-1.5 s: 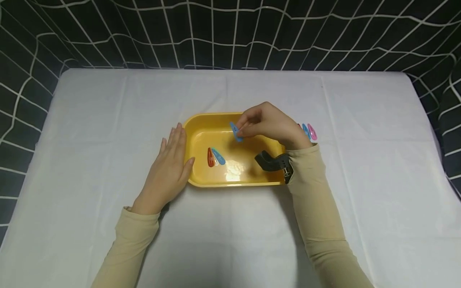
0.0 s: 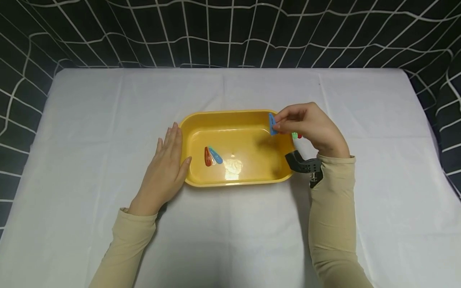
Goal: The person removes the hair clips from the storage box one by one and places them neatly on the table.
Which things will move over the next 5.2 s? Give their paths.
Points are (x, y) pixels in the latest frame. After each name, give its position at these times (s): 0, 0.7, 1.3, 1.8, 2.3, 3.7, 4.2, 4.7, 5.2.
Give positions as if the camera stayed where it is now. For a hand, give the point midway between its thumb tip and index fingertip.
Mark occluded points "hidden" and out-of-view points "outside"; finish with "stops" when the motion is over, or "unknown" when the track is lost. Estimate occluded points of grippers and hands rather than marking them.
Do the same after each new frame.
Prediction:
blue hair clip: (272, 124) (285, 119) (296, 116) (304, 114) (310, 114) (319, 125) (318, 128) stops
right hand: (280, 128) (290, 123) (300, 119) (308, 117) (314, 117) (323, 127) (321, 130) stops

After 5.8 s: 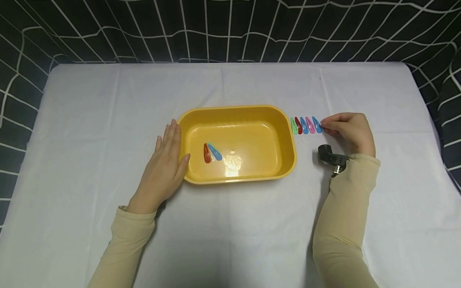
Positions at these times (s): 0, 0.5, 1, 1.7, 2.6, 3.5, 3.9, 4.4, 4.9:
right hand: (323, 125) (326, 123) (328, 120) (327, 118) (324, 110) (292, 115) (281, 119) (275, 120) (257, 122)

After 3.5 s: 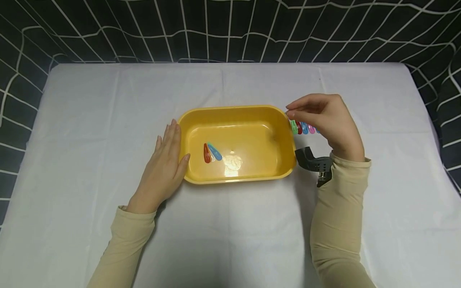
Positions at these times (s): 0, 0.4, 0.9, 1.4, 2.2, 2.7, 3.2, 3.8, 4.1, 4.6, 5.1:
right hand: (292, 115) (281, 119) (275, 120) (257, 122) (230, 133) (227, 142) (226, 146) (227, 151) (228, 152) (228, 150) (228, 148)

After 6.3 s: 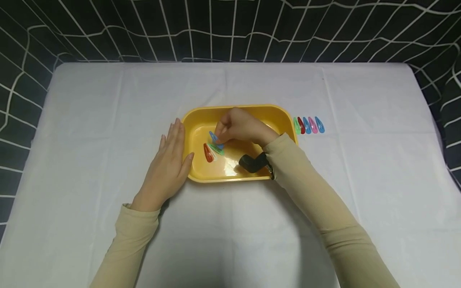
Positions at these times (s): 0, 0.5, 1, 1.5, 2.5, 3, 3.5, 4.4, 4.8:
blue hair clip: (216, 140) (219, 137) (228, 138) (239, 139) (249, 141) (254, 139) (257, 138) (262, 134) (264, 134)
right hand: (229, 141) (231, 138) (240, 139) (250, 139) (259, 143) (264, 141) (267, 140) (271, 137) (273, 136)

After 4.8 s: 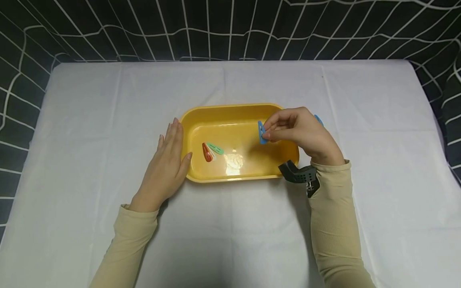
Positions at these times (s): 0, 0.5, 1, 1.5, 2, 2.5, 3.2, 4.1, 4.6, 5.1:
blue hair clip: (262, 133) (264, 132) (265, 131) (270, 129) (277, 126) (280, 124) (282, 123) (285, 122) stops
right hand: (271, 135) (273, 134) (274, 134) (279, 132) (284, 129) (287, 127) (290, 127) (292, 127) stops

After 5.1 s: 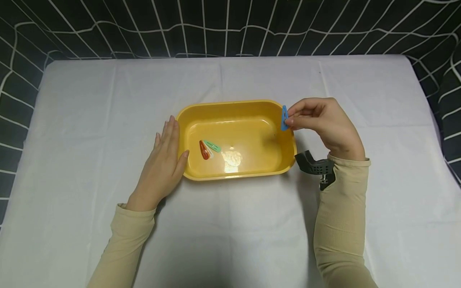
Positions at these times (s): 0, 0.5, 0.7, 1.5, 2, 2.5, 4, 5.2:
blue hair clip: (285, 118) (288, 116) (292, 116) (308, 112) (316, 111) (317, 112) (329, 114) (323, 119)
right hand: (292, 122) (295, 121) (298, 120) (313, 117) (319, 116) (320, 115) (332, 117) (326, 121)

